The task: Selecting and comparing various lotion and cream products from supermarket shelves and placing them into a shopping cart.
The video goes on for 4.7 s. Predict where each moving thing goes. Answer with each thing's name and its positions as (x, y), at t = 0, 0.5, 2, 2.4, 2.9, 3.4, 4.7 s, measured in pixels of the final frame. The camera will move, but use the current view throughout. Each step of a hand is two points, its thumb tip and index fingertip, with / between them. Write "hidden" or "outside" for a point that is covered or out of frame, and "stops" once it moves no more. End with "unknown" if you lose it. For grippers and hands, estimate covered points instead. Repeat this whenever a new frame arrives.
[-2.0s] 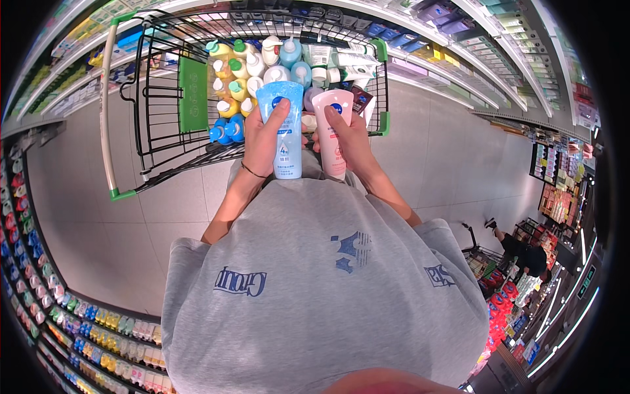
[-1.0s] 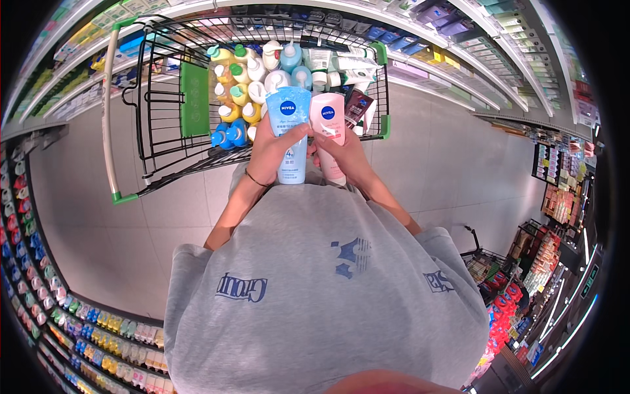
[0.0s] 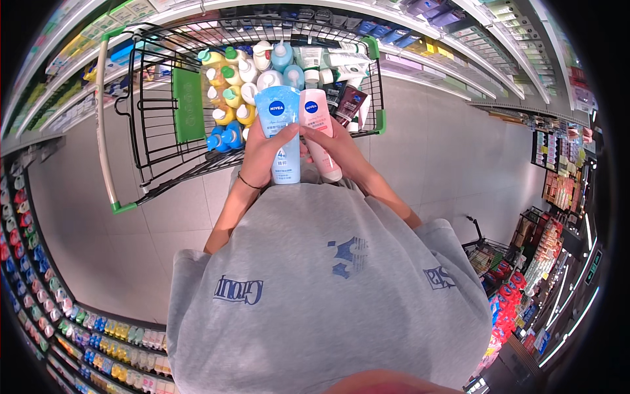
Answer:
light blue Nivea tube: (282, 132) (301, 133) (303, 134) (302, 134) (309, 127) (300, 125) (341, 54)
pink Nivea tube: (319, 133) (349, 125) (374, 67) (371, 68) (371, 68) (376, 70) (368, 92)
left hand: (294, 127)/(291, 115) (307, 137)/(304, 117) (308, 131)/(301, 115) (307, 131)/(301, 117) (314, 123)/(307, 110) (304, 121)/(299, 110) (331, 64)/(332, 51)
right hand: (308, 131)/(304, 124) (339, 128)/(340, 124) (358, 75)/(375, 72) (357, 77)/(372, 73) (366, 71)/(374, 76) (367, 76)/(372, 83) (381, 174)/(374, 182)

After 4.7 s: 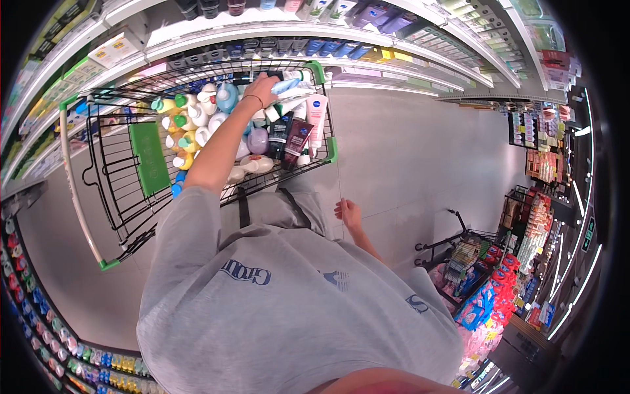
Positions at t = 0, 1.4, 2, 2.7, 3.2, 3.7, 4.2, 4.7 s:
light blue Nivea tube: (283, 87) (263, 90) stops
left hand: (276, 98)/(276, 84) outside outside/(291, 385) (315, 370)/(330, 366) (459, 260)/(471, 252) (492, 212)/(501, 203) (493, 197)/(498, 192) (451, 167)/(457, 164)
right hand: (342, 197)/(337, 205) (315, 186)/(311, 192) (314, 192)/(313, 197) (360, 128)/(354, 132) (346, 14)/(349, 3) (322, 3)/outside (324, 5)/outside (343, 24)/(349, 20)

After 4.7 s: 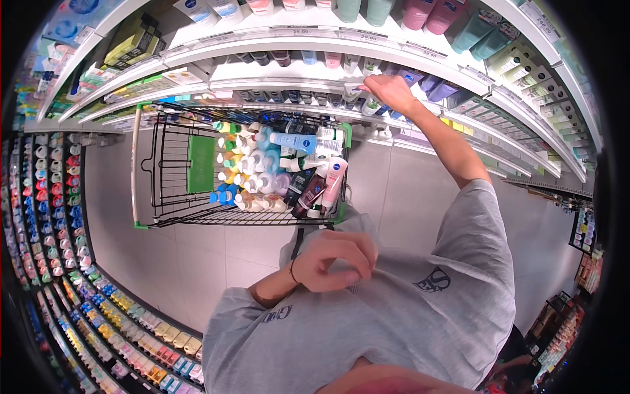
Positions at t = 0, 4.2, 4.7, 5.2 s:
white aloe vera tube: (372, 101) (258, 220) (254, 219) (253, 221)
white aloe vera tube: (354, 93) (240, 216) stops
left hand: (354, 279)/(360, 278) (229, 215)/(262, 202) stops

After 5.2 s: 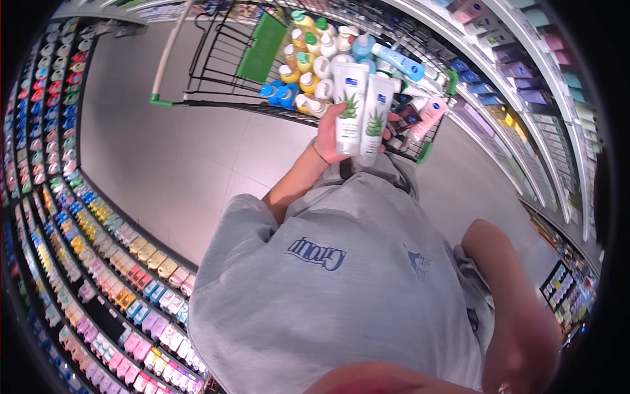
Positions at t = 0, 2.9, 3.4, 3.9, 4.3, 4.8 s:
white aloe vera tube: (375, 118) (407, 142) (405, 143) (404, 142) (410, 144) (410, 139)
white aloe vera tube: (349, 106) (385, 139) (385, 141) (385, 139) (392, 135) hidden

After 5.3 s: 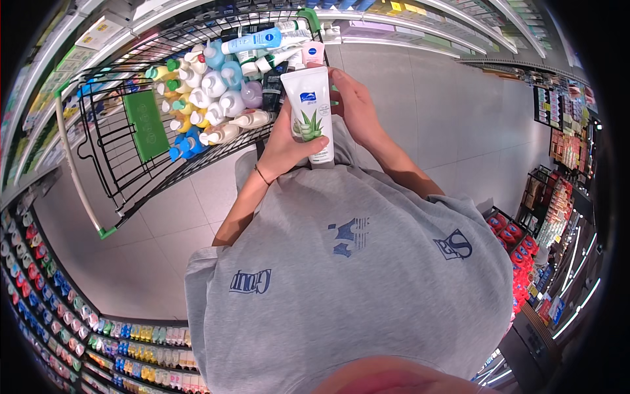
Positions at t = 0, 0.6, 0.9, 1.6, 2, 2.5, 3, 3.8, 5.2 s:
white aloe vera tube: (311, 114) (303, 116) (301, 115) (260, 108) (225, 121) (240, 110) (241, 112) (248, 110) (246, 60)
white aloe vera tube: hidden hidden hidden hidden (294, 87) (359, 70) (331, 80) (327, 96) (325, 86)
left hand: (325, 141)/(308, 91) (319, 140)/(303, 97) (319, 137)/(301, 95) (283, 121)/(261, 102) (225, 119)/(236, 115) (241, 112)/(242, 105) (247, 115)/(246, 106) (253, 113)/(253, 107) (256, 70)/(244, 66)
right hand: (337, 73)/(312, 69) (376, 48)/(352, 44) (367, 79)/(361, 87) (284, 134)/(281, 133) (292, 117)/(288, 108) (342, 81)/(345, 75) (320, 92)/(332, 81) (325, 99)/(331, 91) (344, 115)/(349, 113)

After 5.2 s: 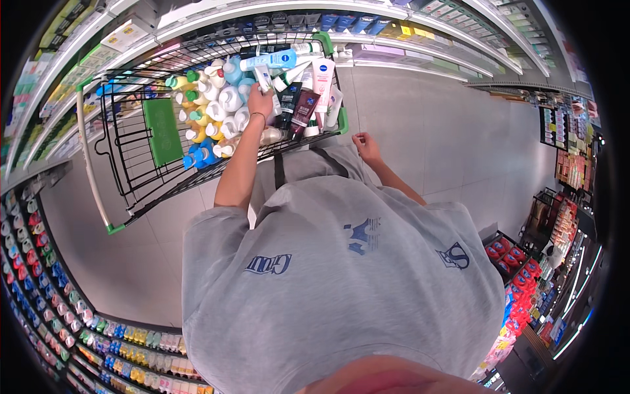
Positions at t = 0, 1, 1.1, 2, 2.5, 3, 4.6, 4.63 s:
white aloe vera tube: (263, 79) (291, 70) (294, 66) (285, 75) stops
wire shopping cart with green trim: (210, 119) (210, 119) (210, 119) (210, 119) (210, 113) (232, 99) (200, 85) (197, 88)
left hand: (271, 89)/(261, 84) (284, 88)/(280, 76) (286, 88)/(282, 77) (187, 172)/(176, 169) (242, 162)/(238, 164) (253, 156)/(247, 160) (267, 152)/(259, 160) (268, 153)/(260, 160)
right hand: (352, 137)/(357, 136) (355, 144)/(356, 147) (357, 147)/(358, 151) (347, 104)/(341, 109) (340, 86)/(331, 94) (333, 76)/(321, 86) (331, 67)/(328, 79) (332, 69)/(329, 80)

